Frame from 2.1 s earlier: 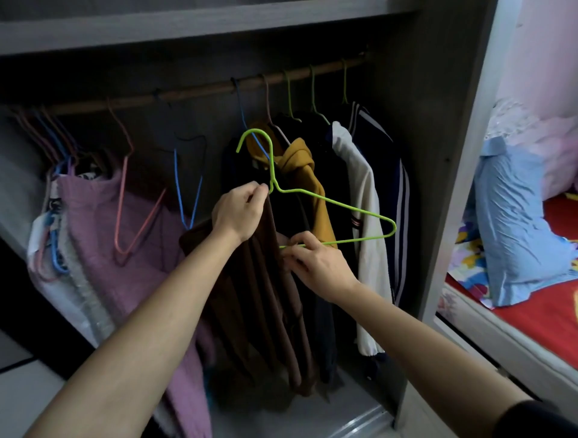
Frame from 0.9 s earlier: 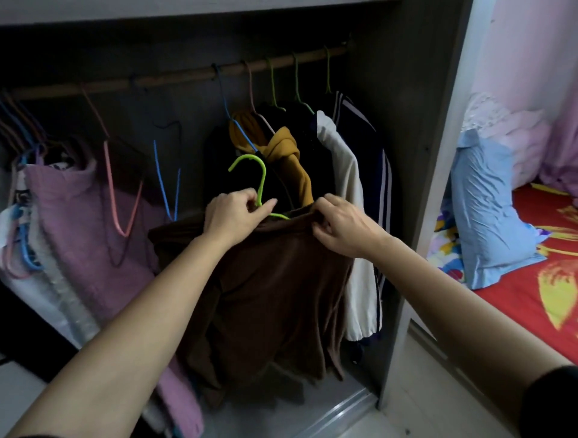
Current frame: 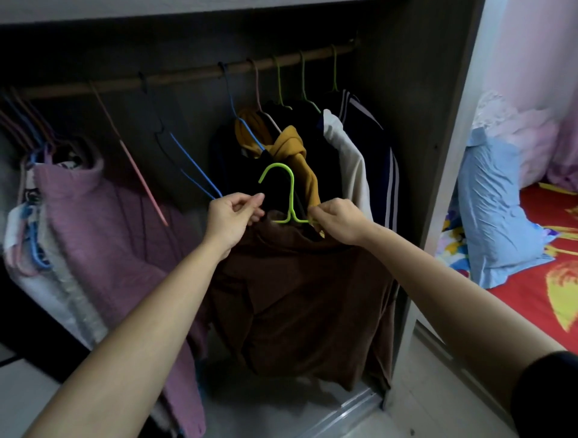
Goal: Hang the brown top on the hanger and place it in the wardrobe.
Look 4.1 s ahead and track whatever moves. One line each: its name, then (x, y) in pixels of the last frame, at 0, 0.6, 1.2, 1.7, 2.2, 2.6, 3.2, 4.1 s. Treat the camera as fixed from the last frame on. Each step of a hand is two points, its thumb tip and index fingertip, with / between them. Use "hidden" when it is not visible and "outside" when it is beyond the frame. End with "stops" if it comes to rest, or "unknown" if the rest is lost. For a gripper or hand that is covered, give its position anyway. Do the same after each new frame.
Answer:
brown long-sleeved top: (303, 301) (319, 287) (328, 302) (318, 289) (310, 282) (327, 282) (268, 215) (242, 223)
lime green hanger: (292, 217) (318, 195) (347, 222) (323, 199) (295, 199) (280, 186) (222, 96) (206, 117)
left hand: (261, 196)/(261, 204) (270, 266)/(252, 263) (223, 240)/(230, 233) (259, 249)/(264, 232) (265, 217)/(267, 213) (230, 192)/(225, 168) (180, 133)/(160, 102) (178, 124)/(153, 91)
right hand: (308, 206)/(317, 232) (309, 190)/(325, 221) (340, 225)/(357, 231) (315, 200)/(328, 217) (335, 201)/(339, 214) (320, 193)/(319, 206) (243, 124)/(234, 123) (258, 154)/(260, 154)

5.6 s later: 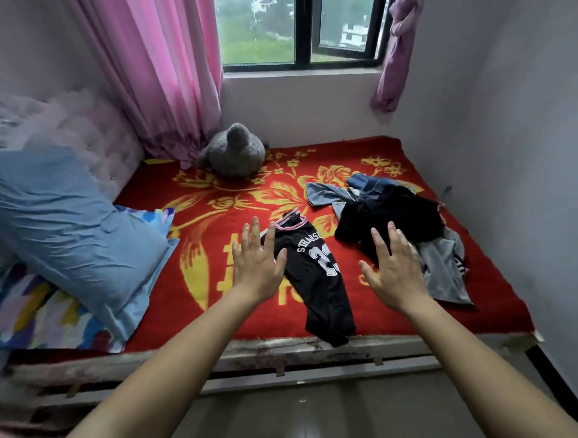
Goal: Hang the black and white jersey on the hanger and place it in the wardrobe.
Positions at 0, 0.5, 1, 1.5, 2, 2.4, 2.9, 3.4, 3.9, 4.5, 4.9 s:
black and white number 23 jersey: (314, 269) (314, 269) (314, 269) (302, 277) (299, 285) (301, 295) (298, 268) (248, 327) outside hidden hidden
left hand: (283, 250)/(269, 223) (311, 238)/(296, 223) (304, 282)/(295, 272) (287, 286)/(284, 285) (281, 273)/(268, 267) (275, 293)/(271, 293) (245, 253)/(244, 247) (149, 321)/(147, 294) unknown
right hand: (362, 264)/(377, 232) (361, 230)/(363, 212) (341, 284)/(339, 272) (321, 283)/(316, 272) (297, 256)/(298, 255) (306, 268)/(297, 260) (296, 236)/(296, 237) (240, 296)/(219, 298) outside unknown

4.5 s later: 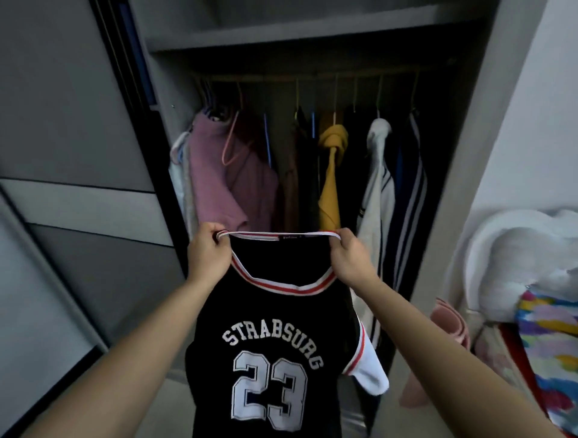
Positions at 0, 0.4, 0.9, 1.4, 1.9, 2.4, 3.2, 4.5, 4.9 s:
black and white number 23 jersey: (273, 348) (262, 261) (218, 207) (189, 207) (208, 226) (238, 231) (227, 246) (223, 230) (224, 235)
blue wire hanger: (267, 135) (267, 135) (267, 135) (257, 121) (278, 150) (281, 166) (307, 216) (282, 202) (278, 203)
left hand: (223, 237)/(226, 232) (208, 192)/(209, 198) (203, 146)/(202, 150) (207, 160)/(204, 161) (223, 182)/(221, 183) (262, 165)/(263, 171) (249, 192)/(249, 188) (249, 167)/(250, 165) (237, 177)/(243, 172)
right hand: (332, 234)/(330, 243) (277, 191)/(277, 194) (262, 142)/(274, 136) (262, 130)/(261, 139) (275, 179)/(273, 187) (291, 199)/(293, 214) (308, 200)/(302, 206) (279, 187)/(280, 198) (276, 187)/(274, 195)

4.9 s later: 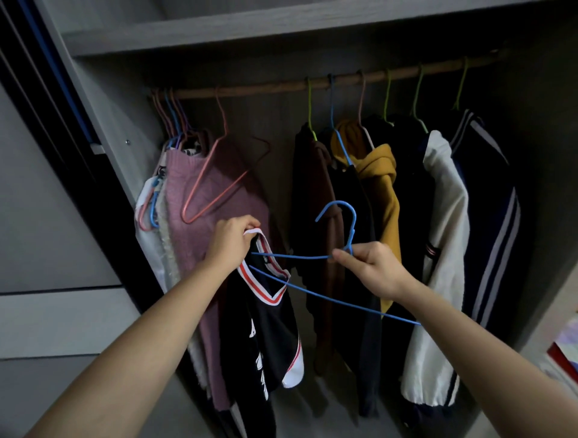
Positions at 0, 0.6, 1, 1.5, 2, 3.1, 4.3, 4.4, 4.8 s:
black and white number 23 jersey: (260, 334) (268, 333) (285, 322) (308, 314) (297, 323) (293, 319) (345, 317) (349, 316) (373, 309)
blue wire hanger: (336, 269) (334, 267) (337, 250) (346, 239) (325, 235) (285, 229) (337, 206) (336, 195) (323, 170)
left hand: (251, 235)/(259, 226) (263, 231)/(266, 225) (289, 230)/(291, 224) (303, 225)/(305, 222) (318, 217)/(314, 226) (291, 218)/(271, 224) (276, 202)/(281, 207) (278, 200)/(282, 205) (279, 202)/(285, 199)
right hand: (334, 249)/(331, 261) (331, 248)/(327, 260) (334, 229)/(325, 243) (343, 226)/(336, 235) (354, 243)/(350, 256) (371, 295)/(378, 297) (363, 214)/(365, 218) (361, 201)/(361, 207) (358, 167)/(361, 179)

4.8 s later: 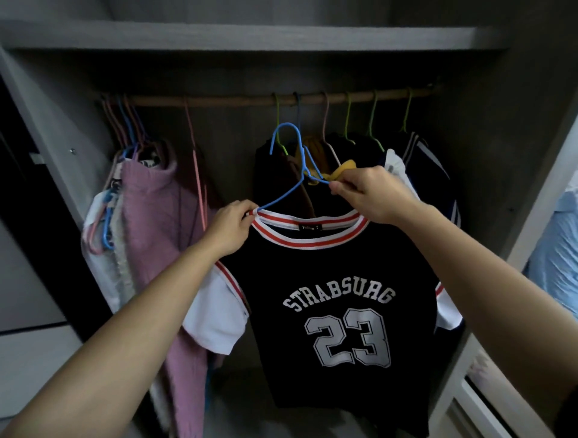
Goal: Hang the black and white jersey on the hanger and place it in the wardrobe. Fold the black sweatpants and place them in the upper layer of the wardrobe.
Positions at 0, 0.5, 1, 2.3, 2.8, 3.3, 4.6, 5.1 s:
black and white number 23 jersey: (341, 316) (334, 309) (285, 244) (289, 285) (289, 285) hidden hidden hidden
blue wire hanger: (303, 183) (293, 168) (247, 112) (228, 143) hidden hidden hidden hidden
left hand: (253, 215)/(257, 212) (235, 203)/(234, 186) (210, 155)/(194, 115) (273, 199)/(265, 166) outside unknown
right hand: (334, 180)/(335, 192) (320, 169)/(330, 184) (262, 130)/(256, 135) (345, 224)/(357, 207) outside unknown

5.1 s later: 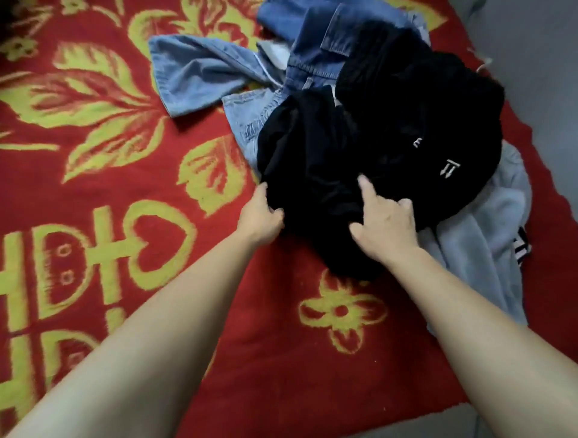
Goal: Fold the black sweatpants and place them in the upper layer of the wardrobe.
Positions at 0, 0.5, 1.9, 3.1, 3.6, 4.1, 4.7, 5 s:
black sweatpants with white drawstring: (379, 149) (368, 176) (315, 268) (247, 365) hidden hidden outside outside
left hand: (279, 210)/(264, 185) (267, 248)/(271, 260) (280, 274)/(268, 244) (117, 388)/(119, 363) unknown
right hand: (356, 221)/(367, 172) (328, 273)/(337, 235) (359, 250)/(367, 230) (335, 386)/(344, 341) unknown

